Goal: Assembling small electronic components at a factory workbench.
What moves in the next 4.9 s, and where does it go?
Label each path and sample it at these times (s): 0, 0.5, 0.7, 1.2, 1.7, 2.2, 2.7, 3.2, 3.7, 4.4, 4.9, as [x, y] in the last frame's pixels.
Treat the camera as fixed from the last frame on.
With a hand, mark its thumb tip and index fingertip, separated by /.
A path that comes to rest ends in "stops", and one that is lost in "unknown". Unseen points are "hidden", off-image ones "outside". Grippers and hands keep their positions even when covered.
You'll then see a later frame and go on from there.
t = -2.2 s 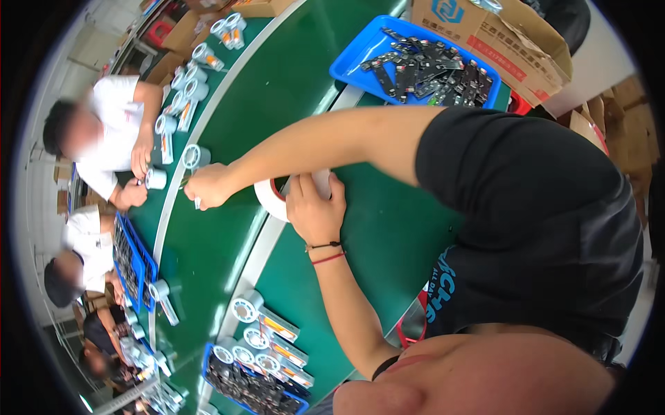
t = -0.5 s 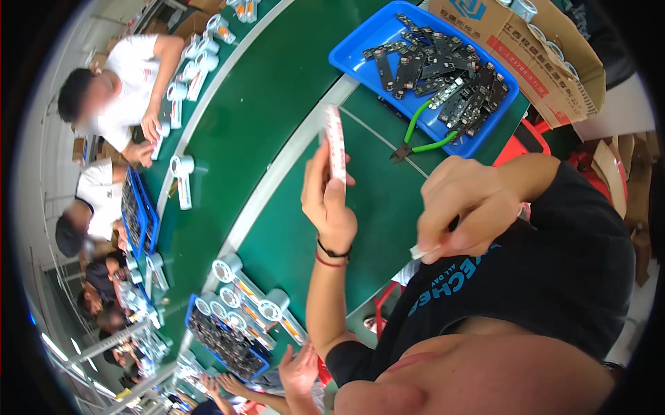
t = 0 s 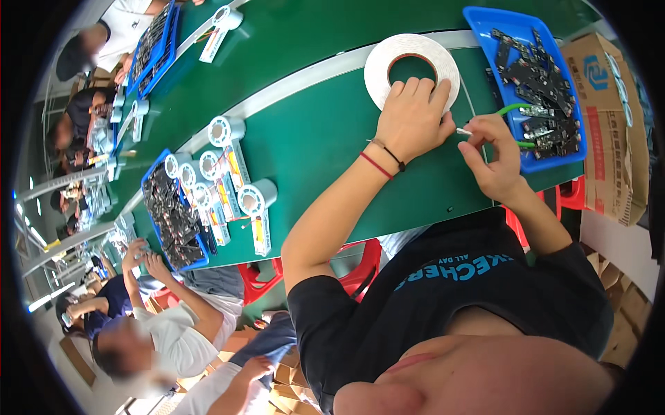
small piece of white tape: [463, 132] [451, 129] [448, 125] [444, 127] [440, 127] [441, 122] [446, 128] [433, 130] hidden hidden [451, 153]
left hand: [446, 116]/[448, 88] [484, 314]/[499, 286] unknown
right hand: [464, 145]/[472, 124] [452, 143]/[454, 128] [448, 142]/[448, 126] [449, 143]/[449, 130] [448, 144]/[447, 132] [446, 145]/[444, 131] [448, 146]/[447, 135] [439, 147]/[437, 138] [434, 145]/[434, 135] [447, 152]/[445, 144] [442, 162]/[442, 149]

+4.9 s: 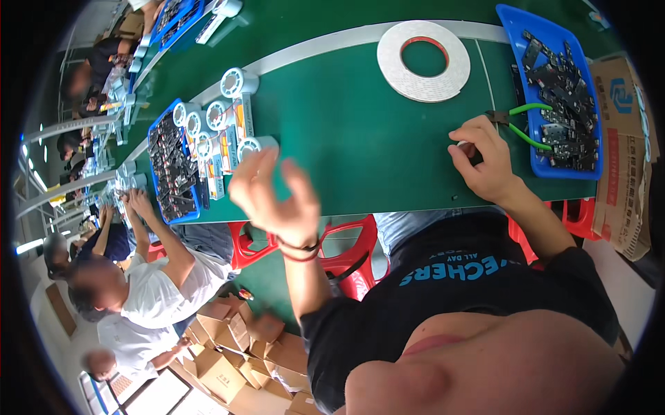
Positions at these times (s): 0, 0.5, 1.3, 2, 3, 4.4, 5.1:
light blue handheld fan housing with orange battery: [256, 151] [277, 151] [430, 125] [449, 94] stops
small black circuit board: hidden hidden hidden [373, 153] [397, 125] [411, 123] [390, 132]
small piece of white tape: [460, 143] [485, 115] [448, 106] [404, 99] [400, 68] [398, 89] [398, 99]
left hand: [291, 163]/[280, 150] [281, 190]/[268, 189] [429, 176]/[423, 169] [393, 158]/[372, 130] [398, 135]/[394, 106] [402, 133]/[400, 110] [405, 139]/[404, 119]
right hand: [450, 151]/[451, 136] [484, 140]/[486, 128] [556, 71]/[556, 57] [424, 140]/[415, 128] [431, 121]/[406, 89] [425, 125]/[405, 106] [422, 139]/[402, 115]

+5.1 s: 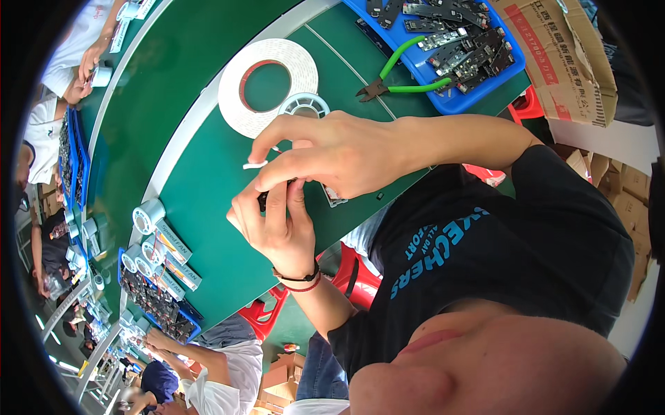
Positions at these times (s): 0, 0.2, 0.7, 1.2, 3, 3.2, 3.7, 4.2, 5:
small black circuit board: [272, 195] [284, 180] [282, 190] [282, 190] [282, 190] [282, 190] [282, 190] [284, 190] [277, 186]
left hand: [297, 179]/[280, 167] [297, 180]/[281, 169] [242, 117]/[234, 105] [247, 115]/[238, 99] [247, 110]/[239, 97] [242, 121]/[234, 109] [258, 150]/[249, 136] [311, 176]/[280, 159] [294, 176]/[271, 159]
right hand: [306, 178]/[265, 184] [305, 165]/[269, 155] outside outside outside outside outside [325, 176]/[315, 167] [299, 176]/[291, 171]

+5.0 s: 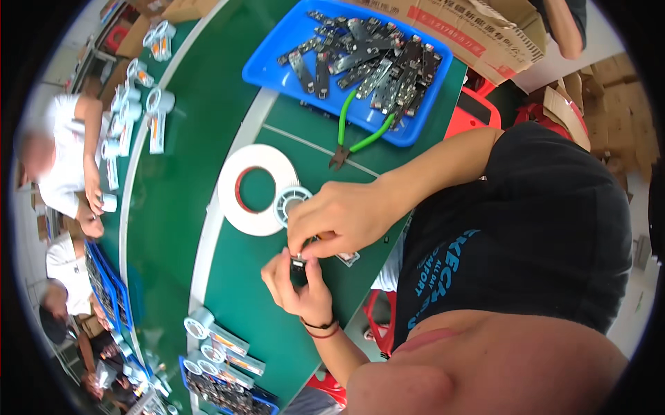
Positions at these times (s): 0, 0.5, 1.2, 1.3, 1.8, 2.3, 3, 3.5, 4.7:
small black circuit board: [298, 267] [302, 259] [307, 261] [305, 264] [312, 250] [294, 259] [287, 254] [312, 246] [320, 243]
left hand: [311, 253]/[286, 247] [312, 255]/[286, 250] [316, 251]/[292, 244] [315, 252]/[294, 243] [322, 245]/[300, 239] [302, 247]/[283, 240] [300, 249]/[280, 240] [329, 247]/[306, 230] [332, 241]/[308, 228]
right hand: [311, 253]/[303, 252] [308, 249]/[302, 247] [313, 253]/[304, 255] [309, 255]/[301, 257] [318, 247]/[309, 245] [317, 253]/[307, 251] [338, 236]/[336, 234] [326, 235]/[316, 230] [320, 231]/[310, 228]

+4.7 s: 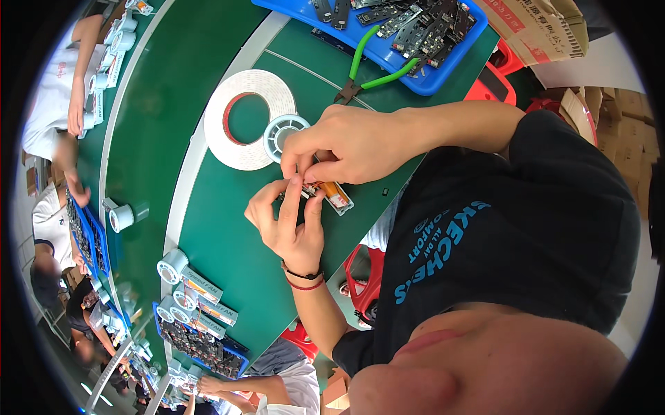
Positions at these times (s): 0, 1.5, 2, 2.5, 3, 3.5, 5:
white double-sided tape roll: [249, 118] [226, 125] [162, 165] [174, 172] [173, 174] [151, 218] [174, 171]
light blue handheld fan housing with orange battery: [291, 143] [296, 157] [301, 166] [293, 175] stops
small black circuit board: [309, 192] [285, 199] stops
left hand: [322, 190]/[297, 174] [256, 166]/[244, 136] [213, 184]/[182, 168] [233, 183]/[192, 166] [223, 182]/[194, 168] [160, 222]/[162, 202] [212, 164]/[191, 166]
right hand: [310, 179]/[300, 175] [296, 143]/[267, 121] [289, 161]/[266, 139] [205, 155]/[183, 138] [221, 184]/[215, 176] [166, 262]/[128, 254] [137, 118]/[141, 103]

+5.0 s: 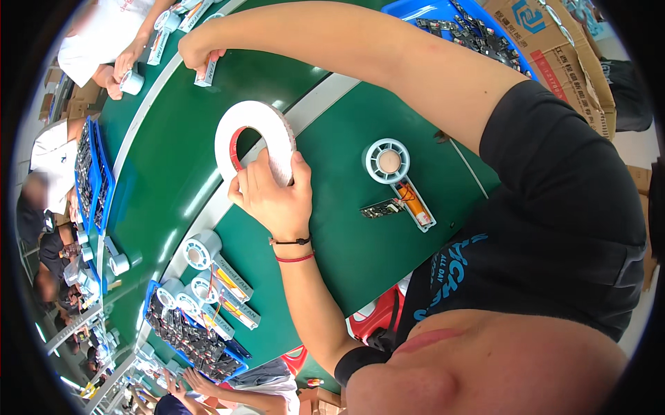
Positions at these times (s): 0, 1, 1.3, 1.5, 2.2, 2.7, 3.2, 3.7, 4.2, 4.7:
white double-sided tape roll: [255, 145] [258, 149] [264, 152] [267, 153] [272, 144] [265, 141] [265, 142] [265, 156] [275, 154] [268, 165]
left hand: [295, 154]/[269, 149] [318, 136]/[273, 129] [318, 141]/[275, 130] [324, 146]/[281, 129] [310, 155]/[283, 140] [306, 150]/[278, 138] [306, 153]/[278, 140] [315, 172]/[279, 153] [325, 151]/[287, 133] [314, 155]/[285, 166]
right hand: [199, 81]/[207, 68] [304, 124]/[281, 112] [320, 129]/[304, 127] [326, 147]/[317, 132] [311, 8]/outside outside outside [291, 7]/outside [315, 135]/[301, 128] [397, 170]/[408, 158]

